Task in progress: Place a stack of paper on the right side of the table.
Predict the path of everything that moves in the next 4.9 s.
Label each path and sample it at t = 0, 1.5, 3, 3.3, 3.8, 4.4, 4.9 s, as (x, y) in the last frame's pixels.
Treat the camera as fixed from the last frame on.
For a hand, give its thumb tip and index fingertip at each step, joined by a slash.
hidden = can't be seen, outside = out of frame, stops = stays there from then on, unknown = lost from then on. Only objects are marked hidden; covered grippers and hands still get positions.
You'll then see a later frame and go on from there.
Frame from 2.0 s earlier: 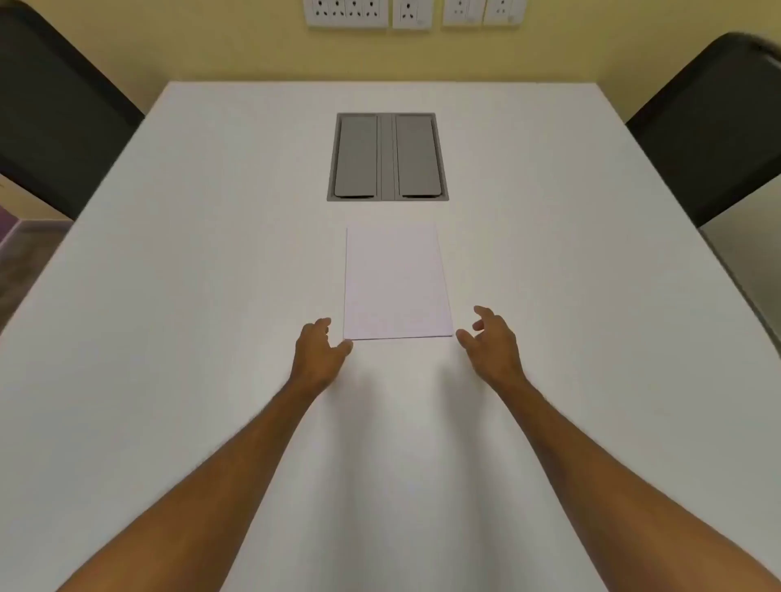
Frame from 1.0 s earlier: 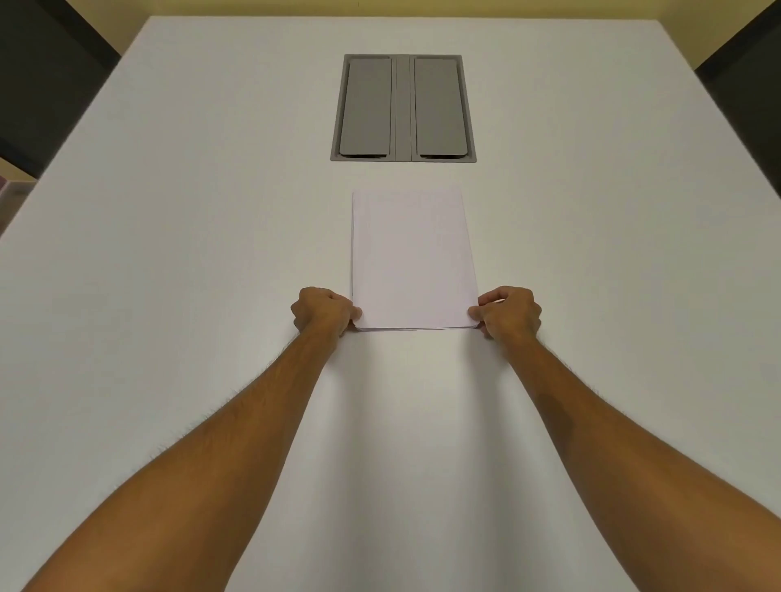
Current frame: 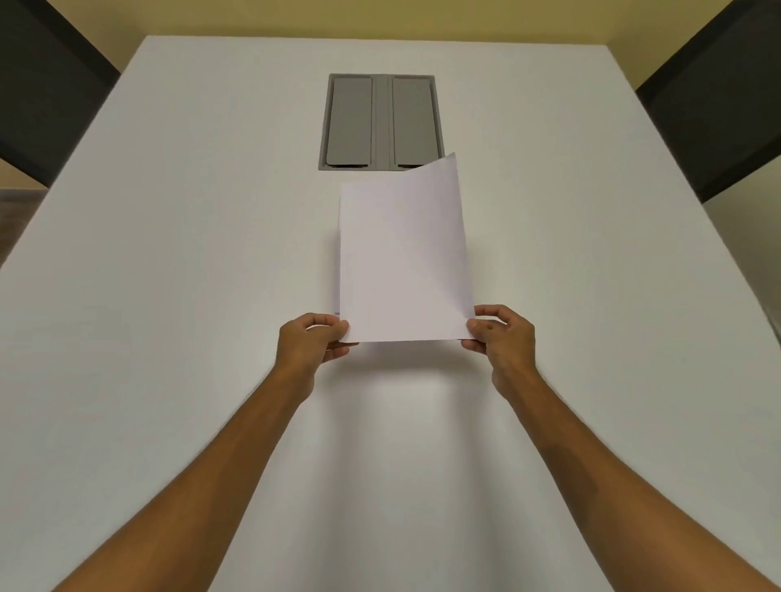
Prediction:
white paper sheet: (404, 259) (609, 505) (612, 466) (613, 467) (610, 465) (615, 442) (615, 442)
left hand: (346, 328)/(341, 327) (550, 539)/(539, 527) (525, 464)/(502, 454) (545, 484)/(510, 436) (550, 498)/(524, 449) (474, 423)/(443, 393) (360, 330)/(332, 324)
right hand: (471, 328)/(474, 315) (722, 540)/(720, 530) (714, 480)/(729, 466) (712, 480)/(736, 463) (689, 499)/(702, 467) (631, 435)/(635, 413) (504, 351)/(504, 336)

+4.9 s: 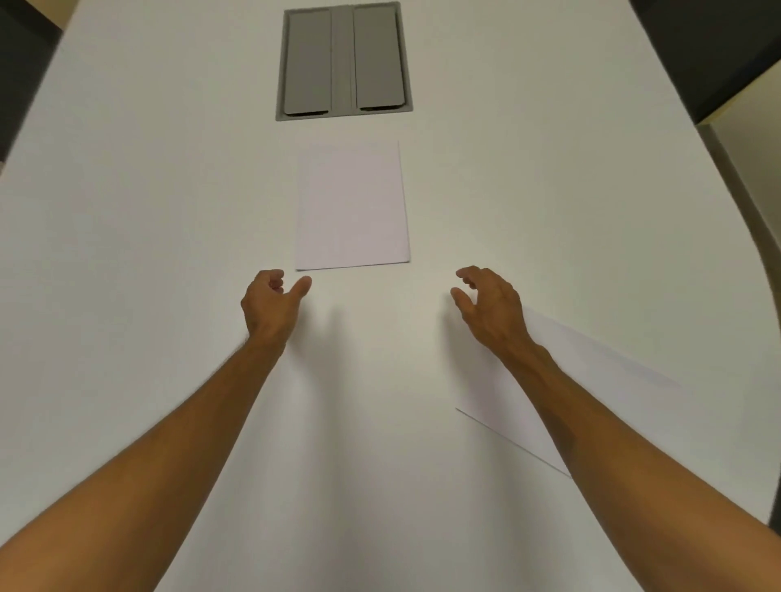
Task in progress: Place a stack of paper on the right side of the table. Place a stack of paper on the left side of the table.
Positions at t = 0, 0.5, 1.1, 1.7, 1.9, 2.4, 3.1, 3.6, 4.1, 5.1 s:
white paper sheet: (351, 206) (350, 203) (347, 194) (347, 185) (343, 183) (303, 176) (173, 311) (102, 393) (118, 425) (128, 433)
left hand: (308, 279)/(284, 277) (309, 248)/(288, 254) (297, 245)/(295, 246) (289, 244)/(291, 245) (282, 242)/(279, 241) (244, 249)/(237, 258) (84, 397)/(84, 391) outside (8, 490)/outside (71, 520)/(27, 478)
right hand: (458, 292)/(459, 277) (410, 242)/(414, 244) (410, 249)/(406, 244) (409, 247)/(409, 241) (401, 253)/(402, 236) (348, 279)/(352, 256) (248, 340)/(267, 321) (195, 347)/(194, 343) (190, 389)/(200, 378) (198, 411)/(191, 378)

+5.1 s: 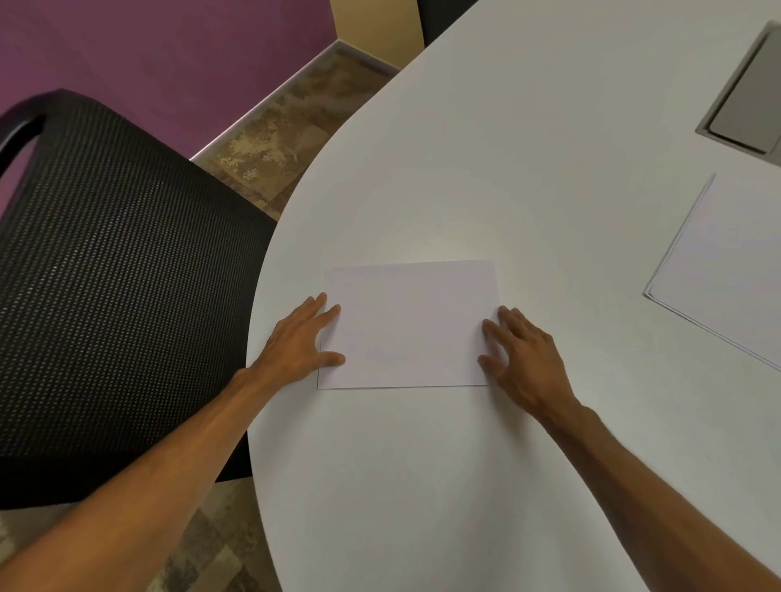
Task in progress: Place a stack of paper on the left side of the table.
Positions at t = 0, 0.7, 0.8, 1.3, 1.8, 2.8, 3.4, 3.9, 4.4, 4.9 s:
left hand: (343, 357)/(332, 301) (350, 346)/(327, 290) (355, 348)/(330, 293) (409, 406)/(383, 326) outside/(257, 557) outside outside outside outside outside
right hand: (484, 356)/(490, 322) (492, 344)/(501, 309) (492, 346)/(502, 312) (522, 417)/(539, 367) outside/(547, 569) outside outside outside outside outside

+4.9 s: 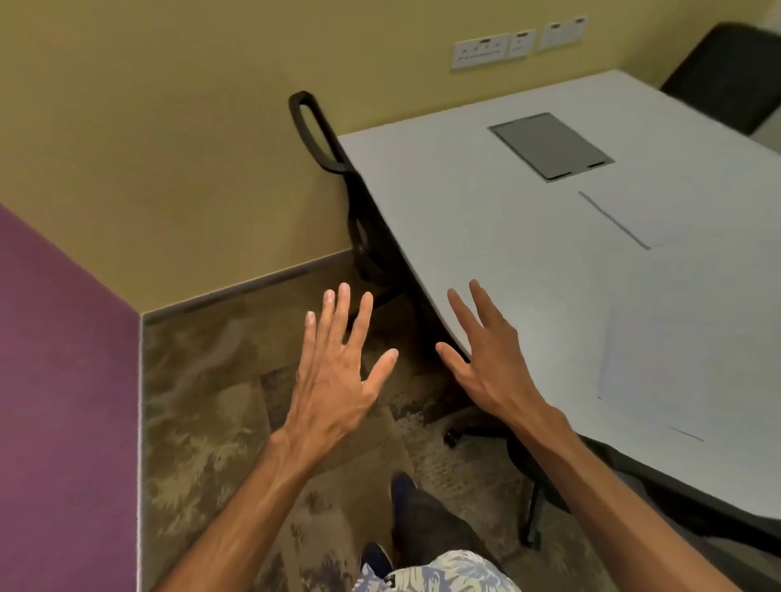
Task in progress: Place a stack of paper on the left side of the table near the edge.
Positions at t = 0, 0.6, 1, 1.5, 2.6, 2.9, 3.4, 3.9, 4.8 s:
white paper sheet: (647, 207) (647, 207) (647, 207) (647, 207) (647, 207) (632, 206) (633, 205) (641, 195) (544, 156)
left hand: (390, 350)/(363, 293) (461, 214)/(456, 171) (497, 186)/(500, 154) (560, 148)/(570, 136) (594, 188)/(584, 178) (591, 191)/(585, 185) (584, 190)/(585, 183) (584, 186)/(583, 180) (496, 166)/(497, 166)
right hand: (437, 341)/(455, 287) (492, 243)/(520, 210) (535, 219)/(569, 192) (583, 186)/(617, 169) (644, 227)/(662, 235) (649, 234)/(663, 244) (646, 239)/(654, 239) (659, 232)/(663, 228) (592, 174)/(594, 173)

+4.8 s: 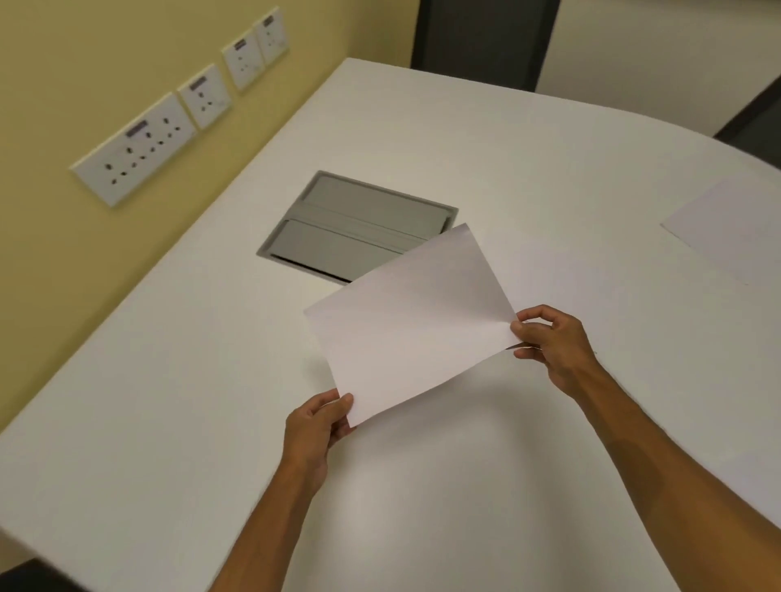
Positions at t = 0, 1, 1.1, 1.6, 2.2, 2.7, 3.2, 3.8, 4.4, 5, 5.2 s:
white paper sheet: (412, 325) (268, 416) (267, 420) (259, 430) (244, 445) (242, 446) (235, 452) (235, 452) (235, 452) hidden hidden
left hand: (353, 403)/(352, 396) (227, 517)/(224, 513) (225, 518)/(222, 516) (243, 517)/(183, 491) (232, 532)/(175, 506) (230, 533)/(173, 507) (222, 520)/(167, 495) (362, 510)/(319, 430) outside unknown
right hand: (514, 326)/(515, 321) (333, 390)/(334, 377) (333, 394)/(332, 379) (327, 403)/(327, 390) (312, 428)/(311, 388) (311, 430)/(312, 389) (315, 435)/(320, 388) (448, 476)/(461, 417) outside unknown

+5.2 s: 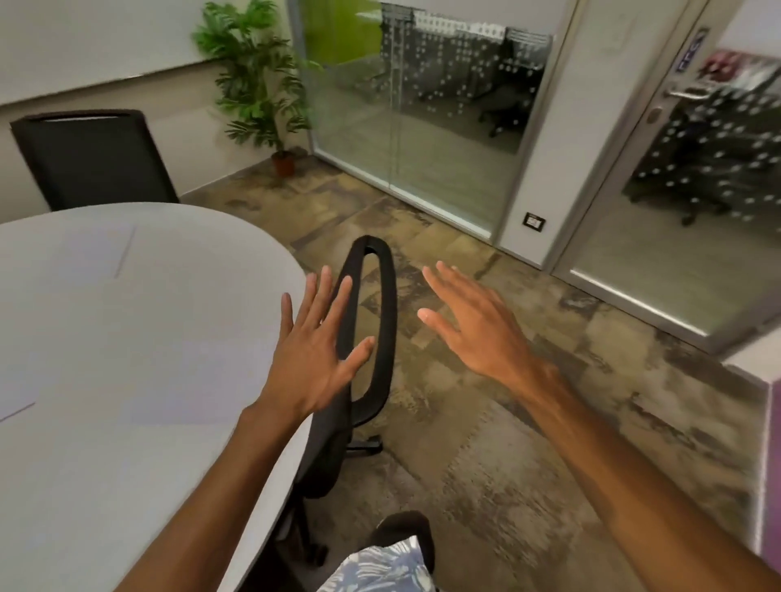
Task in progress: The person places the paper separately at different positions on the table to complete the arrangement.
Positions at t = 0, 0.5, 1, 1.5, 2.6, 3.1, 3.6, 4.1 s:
left hand: (369, 334)/(345, 276) (418, 226)/(396, 194) (403, 164)/(377, 140) (348, 116)/(324, 101) (197, 62)/(170, 51) (145, 54)/(115, 46) (73, 52)/(40, 47) outside
right hand: (424, 310)/(430, 265) (456, 223)/(456, 195) (426, 161)/(423, 140) (362, 116)/(356, 101) (207, 68)/(198, 53) (155, 54)/(141, 43) (84, 53)/(67, 46) (2, 58)/outside

